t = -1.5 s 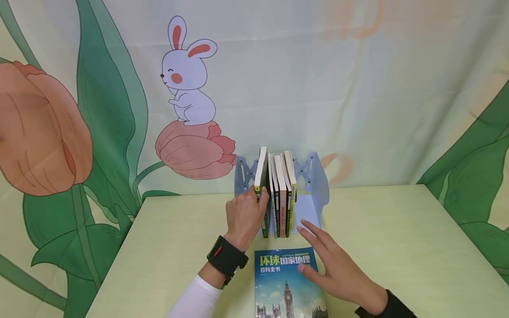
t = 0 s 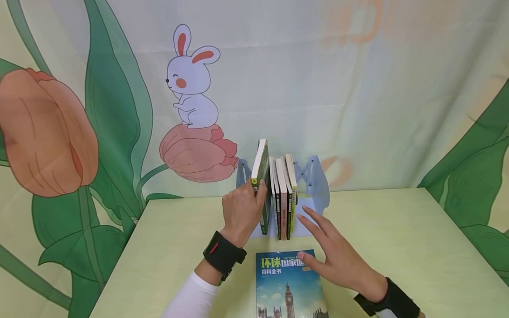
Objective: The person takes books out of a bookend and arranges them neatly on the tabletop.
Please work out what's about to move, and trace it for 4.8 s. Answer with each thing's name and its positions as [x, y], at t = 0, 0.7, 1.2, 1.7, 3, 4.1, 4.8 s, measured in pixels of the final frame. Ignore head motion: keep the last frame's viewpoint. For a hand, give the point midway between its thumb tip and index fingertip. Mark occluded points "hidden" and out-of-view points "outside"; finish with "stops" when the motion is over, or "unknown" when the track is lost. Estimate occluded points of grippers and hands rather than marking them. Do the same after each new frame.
green Diary of a Wimpy Kid book: [262, 183] [262, 176] [261, 173] [261, 169] [261, 155] [272, 169] [273, 188]
left hand: [252, 188] [251, 182] [250, 180] [249, 176] [247, 169] [252, 173] [253, 195]

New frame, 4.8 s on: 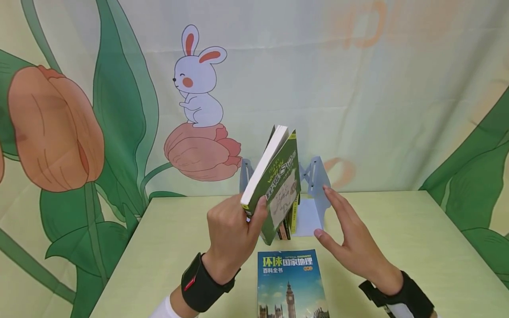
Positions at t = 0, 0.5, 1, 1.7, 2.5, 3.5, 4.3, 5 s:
green Diary of a Wimpy Kid book: [277, 185] [282, 201] [284, 212] [288, 229] [291, 244] [291, 246] [294, 244] [301, 228]
left hand: [257, 192] [260, 206] [263, 214] [264, 221] [258, 225] [253, 216] [256, 214] [253, 218]
right hand: [308, 206] [306, 207] [306, 204] [305, 207] [303, 220] [306, 221] [311, 220] [318, 212]

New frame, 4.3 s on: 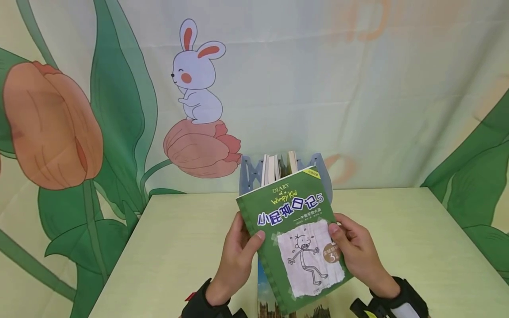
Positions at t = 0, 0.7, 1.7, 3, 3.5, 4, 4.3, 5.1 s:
green Diary of a Wimpy Kid book: [295, 239] [302, 224] [301, 218] [292, 228] [294, 237] [294, 247] [294, 255] [295, 270]
left hand: [256, 210] [253, 214] [256, 218] [249, 219] [250, 224] [251, 231] [252, 236] [257, 247]
right hand: [312, 215] [319, 208] [321, 208] [317, 216] [317, 221] [314, 228] [314, 233] [311, 246]

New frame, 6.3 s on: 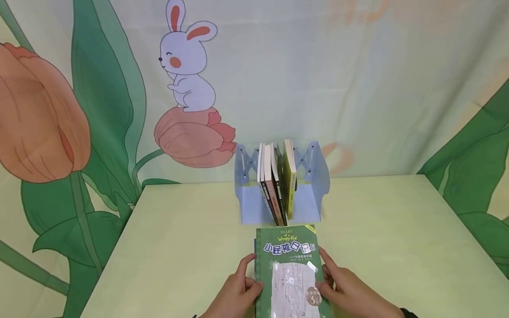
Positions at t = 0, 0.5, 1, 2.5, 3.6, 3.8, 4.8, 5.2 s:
left hand: [254, 254] [254, 259] [255, 261] [255, 261] [258, 256] [260, 255] [265, 237] [261, 229]
right hand: [301, 252] [300, 256] [300, 258] [298, 258] [298, 252] [296, 251] [291, 245] [292, 242]

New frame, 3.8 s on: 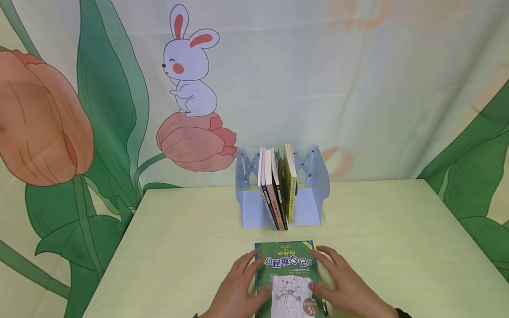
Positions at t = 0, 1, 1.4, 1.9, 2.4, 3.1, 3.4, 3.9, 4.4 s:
left hand: [260, 258] [265, 241] [262, 232] [256, 217] [253, 203] [254, 191] [255, 187] [257, 186] [256, 191]
right hand: [296, 254] [292, 249] [293, 246] [296, 241] [296, 241] stops

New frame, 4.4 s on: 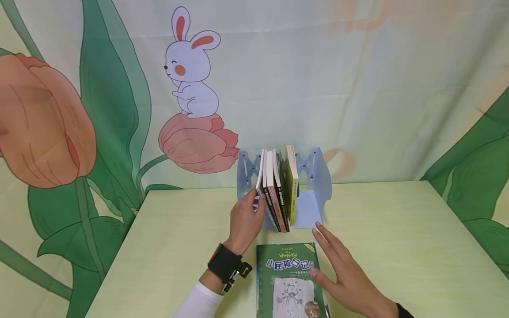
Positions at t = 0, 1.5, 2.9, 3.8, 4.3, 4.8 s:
thin book with yellow and red title: [259, 186] [260, 185] [257, 174] [256, 166] [256, 162] [255, 158]
left hand: [257, 192] [257, 193] [252, 181] [251, 171] [250, 166] [250, 164]

